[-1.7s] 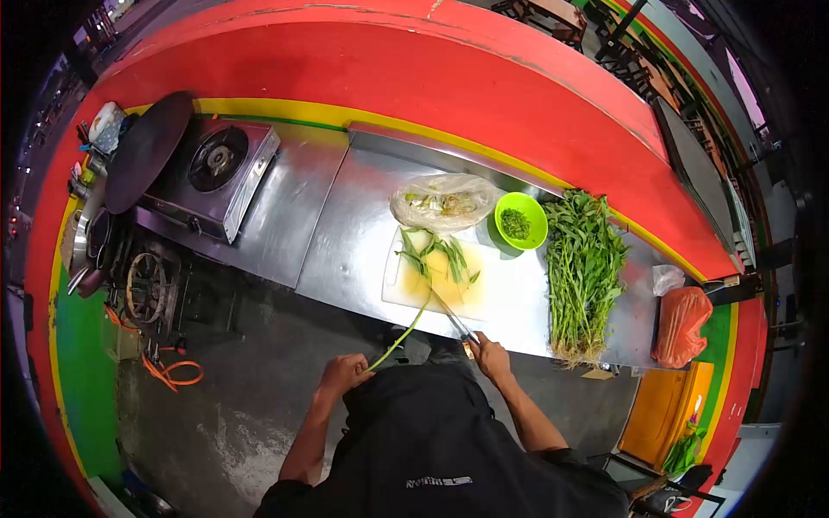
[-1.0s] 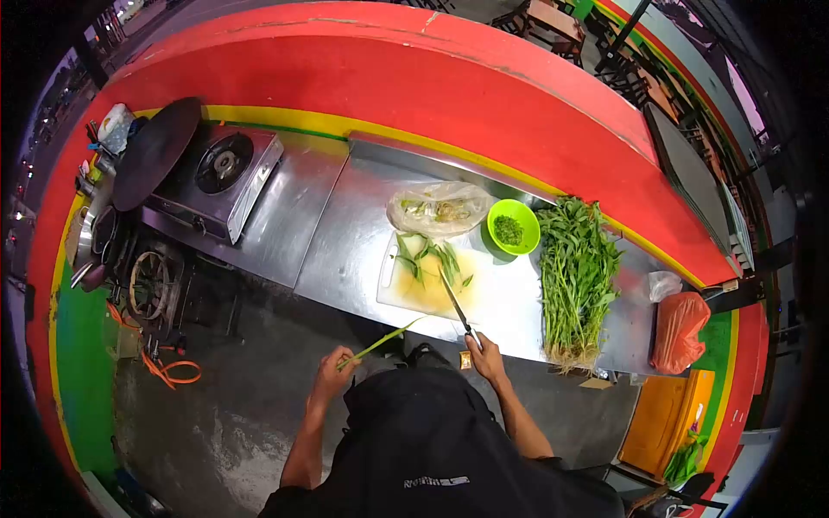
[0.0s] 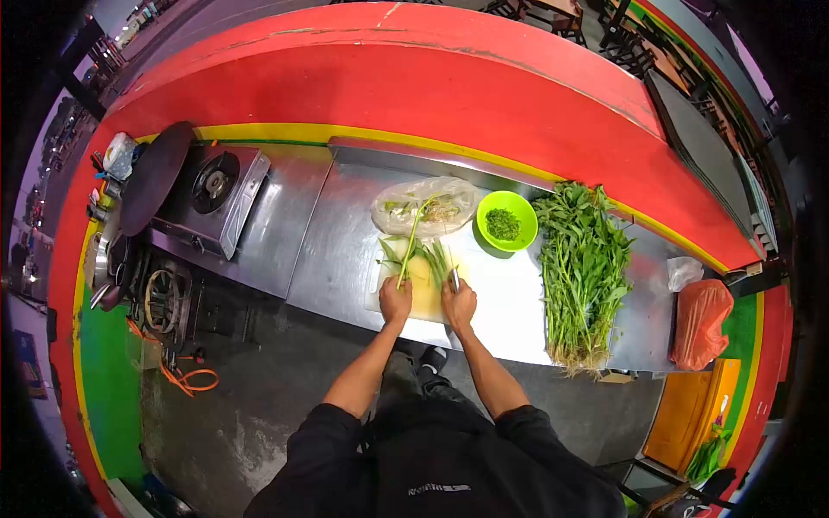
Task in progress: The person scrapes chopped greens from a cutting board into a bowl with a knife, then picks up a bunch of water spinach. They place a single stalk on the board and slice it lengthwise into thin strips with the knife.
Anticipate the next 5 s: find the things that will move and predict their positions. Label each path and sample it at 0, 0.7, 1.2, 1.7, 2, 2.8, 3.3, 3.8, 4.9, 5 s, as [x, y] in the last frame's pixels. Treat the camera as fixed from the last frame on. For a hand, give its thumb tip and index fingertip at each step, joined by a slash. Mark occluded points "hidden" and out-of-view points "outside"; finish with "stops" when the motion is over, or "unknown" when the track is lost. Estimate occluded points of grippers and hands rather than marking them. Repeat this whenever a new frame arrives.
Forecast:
long kitchen knife: [453, 265] [429, 252] [425, 245] [419, 240] [411, 243] [434, 251] [483, 291] [482, 309] [533, 290] [525, 307]
single water spinach stalk: [412, 240] [392, 242] [379, 231] [386, 247] [402, 258] [379, 262] [431, 282] [437, 297] [465, 310] [462, 310]
pile of cut green stems and leaves: [418, 259] [406, 258] [405, 262] [401, 265] stops
left hand: [408, 278]/[403, 277] [400, 279]/[392, 274] [389, 266]/[384, 264] [387, 278]/[387, 276] [393, 291]/[392, 287] [385, 291]/[378, 286] [406, 311]/[406, 306] [440, 290]/[442, 280] [478, 316]/[484, 305] [475, 313]/[479, 301]
right hand: [444, 279]/[451, 284] [427, 268]/[435, 255] [421, 274]/[426, 261] [414, 273]/[417, 261] [408, 274]/[411, 263] [421, 279]/[423, 266] [476, 319]/[476, 314] [457, 350]/[459, 343] [513, 349]/[505, 334] [515, 369]/[500, 353]

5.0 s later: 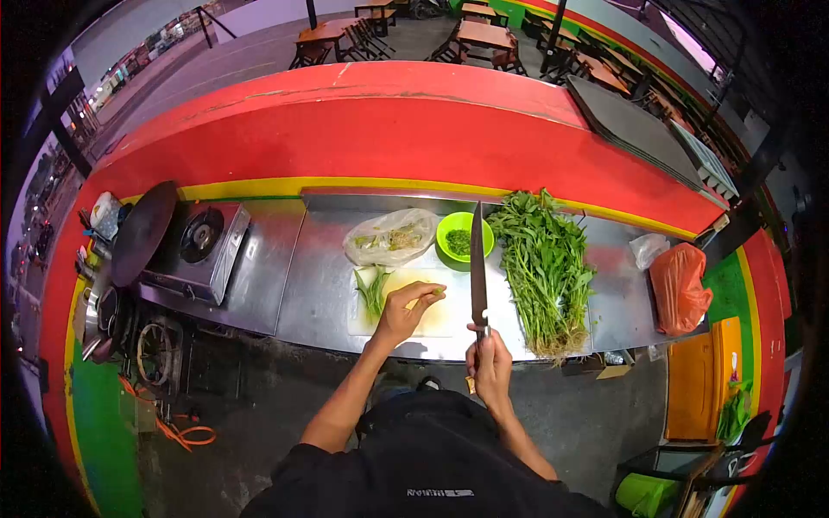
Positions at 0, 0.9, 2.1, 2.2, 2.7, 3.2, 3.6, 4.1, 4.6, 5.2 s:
long kitchen knife: [478, 278] [457, 306] [448, 305] [448, 305] [449, 300] [450, 301] [452, 297] [453, 290] [455, 294] [453, 300]
single water spinach stalk: [426, 294] [435, 286] [443, 277] [443, 277] [445, 285] [446, 287] [445, 285] [446, 289] [450, 288] [448, 295]
right hand: [483, 333]/[468, 325] [475, 362]/[465, 352] [459, 358]/[461, 345] [459, 356]/[461, 343] [463, 351]/[461, 341] [466, 357]/[464, 346] [470, 349]/[465, 338] [467, 343]/[464, 334] [467, 346]/[464, 338] [467, 353]/[464, 345]

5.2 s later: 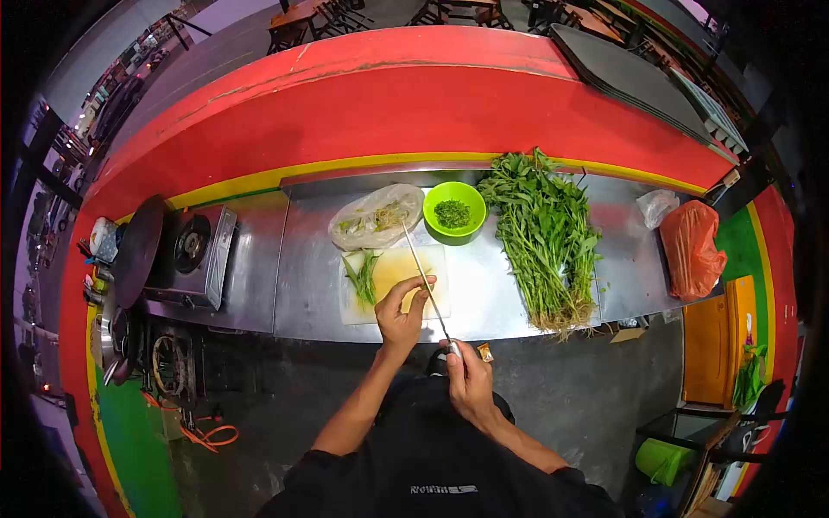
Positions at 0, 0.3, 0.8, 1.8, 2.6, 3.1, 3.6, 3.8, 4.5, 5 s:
long kitchen knife: [430, 293] [434, 288] [433, 276] [421, 272] [413, 276] [408, 284] [413, 279] [414, 276] [409, 277] [414, 267]
single water spinach stalk: [425, 286] [427, 280] [428, 275] [423, 276] [416, 287] [409, 290] [417, 305] [419, 300] [410, 282] [417, 283]
left hand: [422, 286]/[422, 278] [425, 280]/[424, 270] [429, 282]/[432, 272] [418, 282]/[415, 272] [416, 297]/[411, 283] [408, 300]/[403, 286] [415, 307]/[413, 296] [417, 306]/[414, 292] [410, 291]/[409, 277] [420, 294]/[417, 279]
right hand: [448, 352]/[446, 341] [451, 349]/[449, 337] [451, 337]/[449, 325] [440, 335]/[440, 323] [430, 343]/[430, 331] [427, 352]/[428, 340] [427, 345]/[427, 333] [428, 343]/[427, 332] [430, 339]/[426, 329] [433, 331]/[430, 323]

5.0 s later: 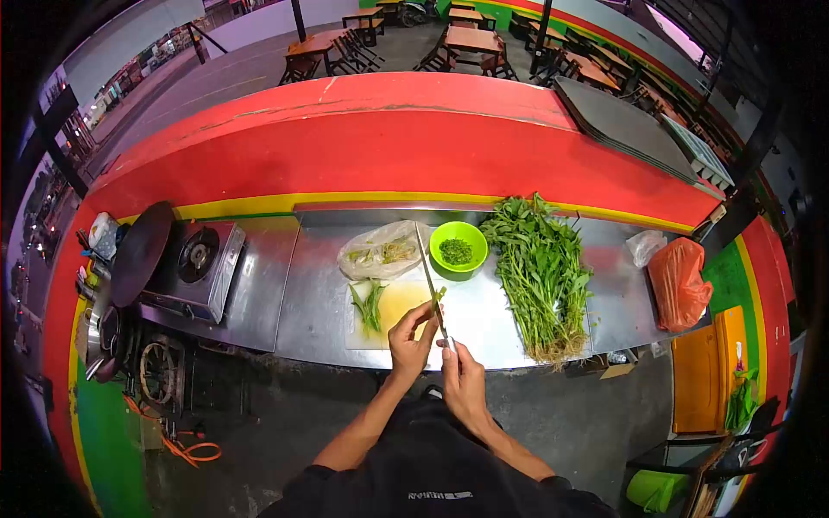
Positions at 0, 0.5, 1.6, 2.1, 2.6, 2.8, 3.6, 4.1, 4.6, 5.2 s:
left hand: [434, 314]/[433, 301] [430, 312]/[430, 302] [428, 316]/[427, 307] [427, 312]/[427, 302] [425, 311]/[425, 301] [424, 311]/[424, 300] [422, 303]/[421, 293] [428, 307]/[425, 298] stops

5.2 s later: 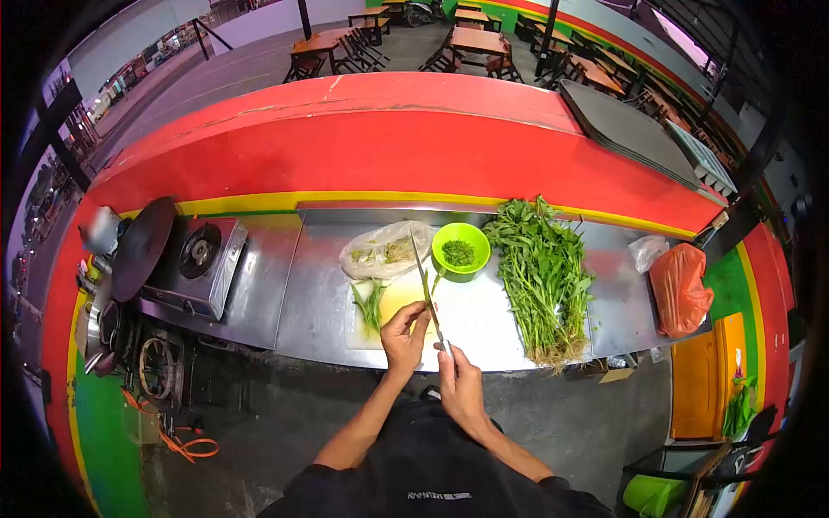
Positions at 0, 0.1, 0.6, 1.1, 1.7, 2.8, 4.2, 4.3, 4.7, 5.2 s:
long kitchen knife: [427, 294] [427, 294] [427, 290] [425, 298] [406, 292] [405, 295] [402, 314] stops
single water spinach stalk: [427, 299] [427, 299] [427, 297] [424, 299] [408, 296] [404, 289] [401, 301] [400, 302] [398, 300] [401, 307]
left hand: [426, 311]/[424, 300] [427, 311]/[424, 300] [431, 311]/[428, 302] [422, 309]/[421, 300] [409, 313]/[407, 303] [403, 302]/[404, 292] [405, 324]/[400, 310] [403, 323]/[399, 310] [400, 323]/[396, 310] [403, 329]/[402, 317]
right hand: [443, 349]/[439, 342] [443, 350]/[439, 343] [444, 344]/[440, 339] [442, 352]/[438, 347] [417, 349]/[419, 345] [418, 349]/[416, 347] [415, 368]/[413, 364] stops

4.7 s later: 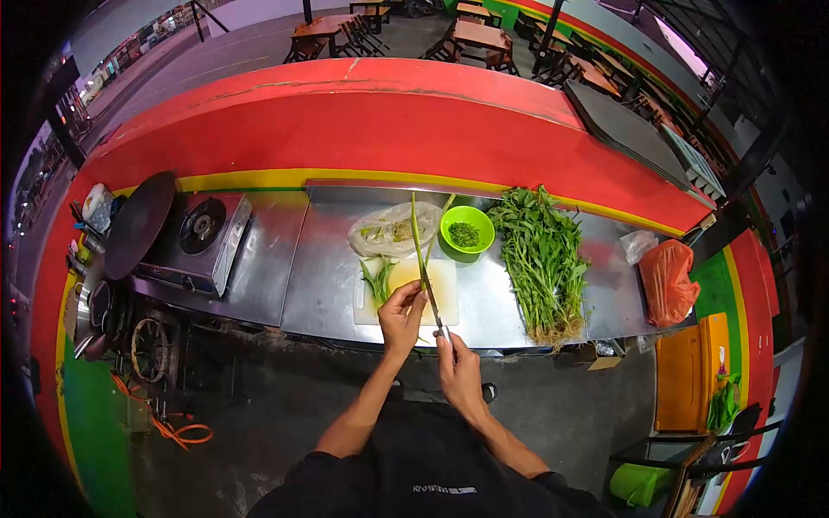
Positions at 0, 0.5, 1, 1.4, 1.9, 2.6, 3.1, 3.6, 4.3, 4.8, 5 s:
long kitchen knife: [429, 285] [428, 279] [427, 287] [435, 279] [446, 286] [436, 296] [435, 291] [435, 295] [428, 292] stops
single water spinach stalk: [422, 269] [426, 275] [422, 274] [435, 286] [447, 287] [438, 285] [441, 284] [443, 286] [427, 282] [425, 277] [420, 274]
left hand: [425, 290]/[420, 279] [428, 297]/[426, 286] [421, 292]/[421, 281] [431, 301]/[430, 289] [430, 309]/[433, 293] [425, 302]/[430, 303] [428, 303]/[432, 303] [427, 302]/[432, 303] [419, 296]/[429, 297] stops
right hand: [442, 335]/[438, 333] [442, 330]/[436, 328] [440, 337]/[436, 334] [446, 330]/[438, 331] [461, 326]/[436, 333] [455, 328]/[430, 338] [460, 336]/[435, 345] [461, 339]/[437, 348] [450, 338]/[434, 346] stops

